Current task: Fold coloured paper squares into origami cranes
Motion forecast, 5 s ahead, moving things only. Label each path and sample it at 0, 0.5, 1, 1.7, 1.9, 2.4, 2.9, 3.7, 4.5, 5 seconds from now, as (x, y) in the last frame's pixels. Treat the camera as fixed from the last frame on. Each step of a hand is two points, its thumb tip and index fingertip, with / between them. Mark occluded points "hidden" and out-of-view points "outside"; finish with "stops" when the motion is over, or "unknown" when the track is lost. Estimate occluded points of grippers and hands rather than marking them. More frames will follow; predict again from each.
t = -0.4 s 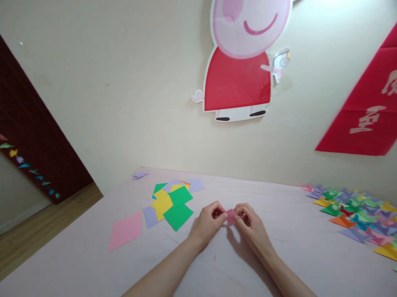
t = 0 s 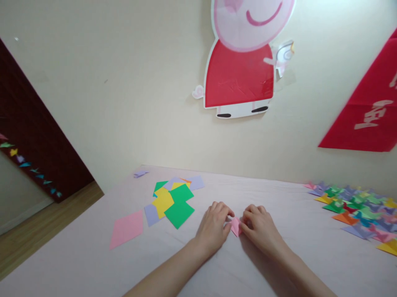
partly folded pink paper crane: (235, 226) (237, 229) (239, 228) (242, 226) (241, 226) (237, 224) (238, 225) (236, 224) (238, 206) (240, 211)
left hand: (230, 223)/(234, 222) (225, 229)/(237, 228) (234, 228)/(238, 232) (239, 220)/(237, 224) (238, 219)/(237, 223) (236, 216)/(238, 218) (236, 216)/(238, 219) (236, 213)/(237, 217) (240, 209)/(234, 198) (246, 213)/(246, 212)
right hand: (242, 222)/(244, 227) (244, 229)/(244, 235) (246, 226)/(245, 231) (246, 219)/(244, 225) (244, 217)/(244, 224) (239, 220)/(241, 222) (241, 218)/(243, 224) (238, 216)/(242, 220) (242, 206)/(246, 212) (243, 209)/(240, 212)

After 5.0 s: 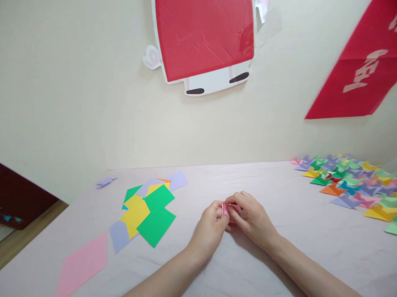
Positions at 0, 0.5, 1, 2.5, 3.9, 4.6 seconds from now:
partly folded pink paper crane: (227, 210) (230, 213) (229, 217) (228, 219) (228, 217) (230, 248)
left hand: (234, 212)/(234, 208) (234, 213)/(234, 213) (233, 206)/(232, 211) (218, 221)/(223, 201) (214, 233)/(218, 224) (219, 245)/(229, 232)
right hand: (231, 207)/(227, 210) (233, 209)/(229, 213) (230, 206)/(226, 209) (231, 204)/(234, 213) (249, 213)/(230, 205) (236, 227)/(229, 233)

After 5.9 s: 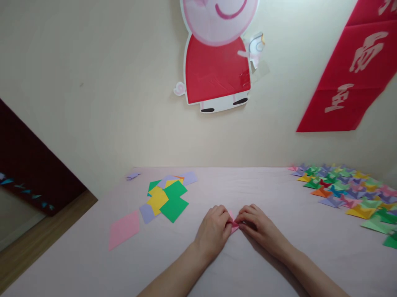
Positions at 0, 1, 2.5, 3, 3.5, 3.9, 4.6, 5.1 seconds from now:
partly folded pink paper crane: (233, 224) (235, 227) (234, 226) (234, 224) (229, 209) (230, 213) stops
left hand: (230, 223)/(232, 227) (231, 219)/(234, 224) (232, 213)/(233, 217) (231, 211)/(233, 214) (233, 211)/(231, 201) (237, 218)/(237, 205) (233, 209)/(234, 205) (241, 247)/(231, 220)
right hand: (239, 223)/(237, 228) (238, 218)/(238, 224) (233, 215)/(237, 222) (233, 217)/(238, 221) (234, 208)/(234, 211) (235, 212)/(231, 216) (234, 209)/(231, 213) (232, 210)/(227, 209)

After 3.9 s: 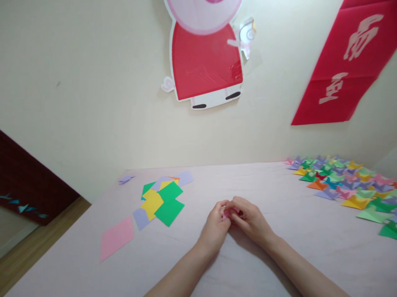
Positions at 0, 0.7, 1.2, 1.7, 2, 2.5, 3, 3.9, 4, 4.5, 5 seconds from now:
left hand: (233, 218)/(234, 204) (229, 209)/(230, 204) (240, 246)/(228, 219) (244, 247)/(233, 218) (244, 247)/(233, 217) (237, 249)/(224, 221) (234, 250)/(220, 220) (228, 218)/(227, 213) (228, 218)/(227, 214) (231, 219)/(227, 215) (228, 215)/(230, 214)
right hand: (232, 211)/(228, 216) (231, 209)/(227, 213) (229, 210)/(223, 209) (233, 207)/(227, 209) (236, 203)/(233, 202) (232, 207)/(226, 196) (239, 206)/(232, 195) (237, 216)/(232, 217) (237, 216)/(232, 215) (234, 217)/(230, 218) (233, 213)/(232, 215)

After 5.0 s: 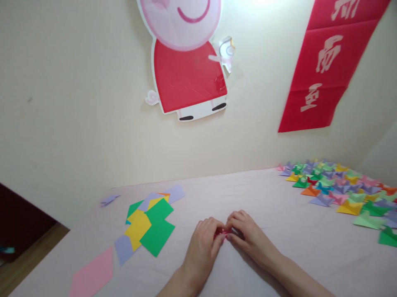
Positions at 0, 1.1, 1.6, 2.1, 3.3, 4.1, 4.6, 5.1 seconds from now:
partly folded pink paper crane: (223, 233) (220, 223) (214, 220) (216, 224) (213, 221) (216, 223) stops
left hand: (223, 236)/(226, 234) (215, 221)/(216, 228) (216, 221)/(217, 226) (218, 221)/(218, 230) (215, 220)/(215, 230) (214, 219)/(215, 224) stops
right hand: (229, 232)/(228, 236) (225, 218)/(227, 226) (216, 217)/(217, 223) (217, 218)/(219, 223) (214, 220)/(217, 228) (215, 220)/(219, 226) (215, 222)/(219, 230) (215, 221)/(219, 230)

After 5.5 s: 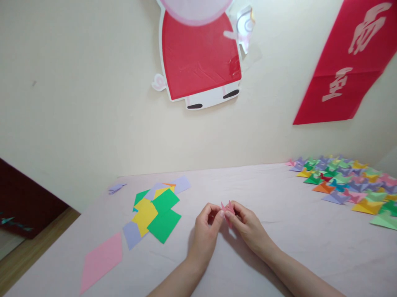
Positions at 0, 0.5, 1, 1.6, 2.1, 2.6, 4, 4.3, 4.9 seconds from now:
left hand: (224, 211)/(224, 216) (223, 212)/(224, 221) (225, 212)/(224, 223) (229, 219)/(226, 227) (227, 217)/(226, 212) (224, 213)/(225, 213) (222, 211)/(222, 216) (223, 210)/(223, 217) (228, 212)/(224, 217)
right hand: (224, 210)/(233, 221) (225, 208)/(230, 219) (225, 209)/(228, 218) (230, 205)/(234, 214) (230, 205)/(233, 212) (226, 208)/(228, 214) (227, 212)/(224, 217) stops

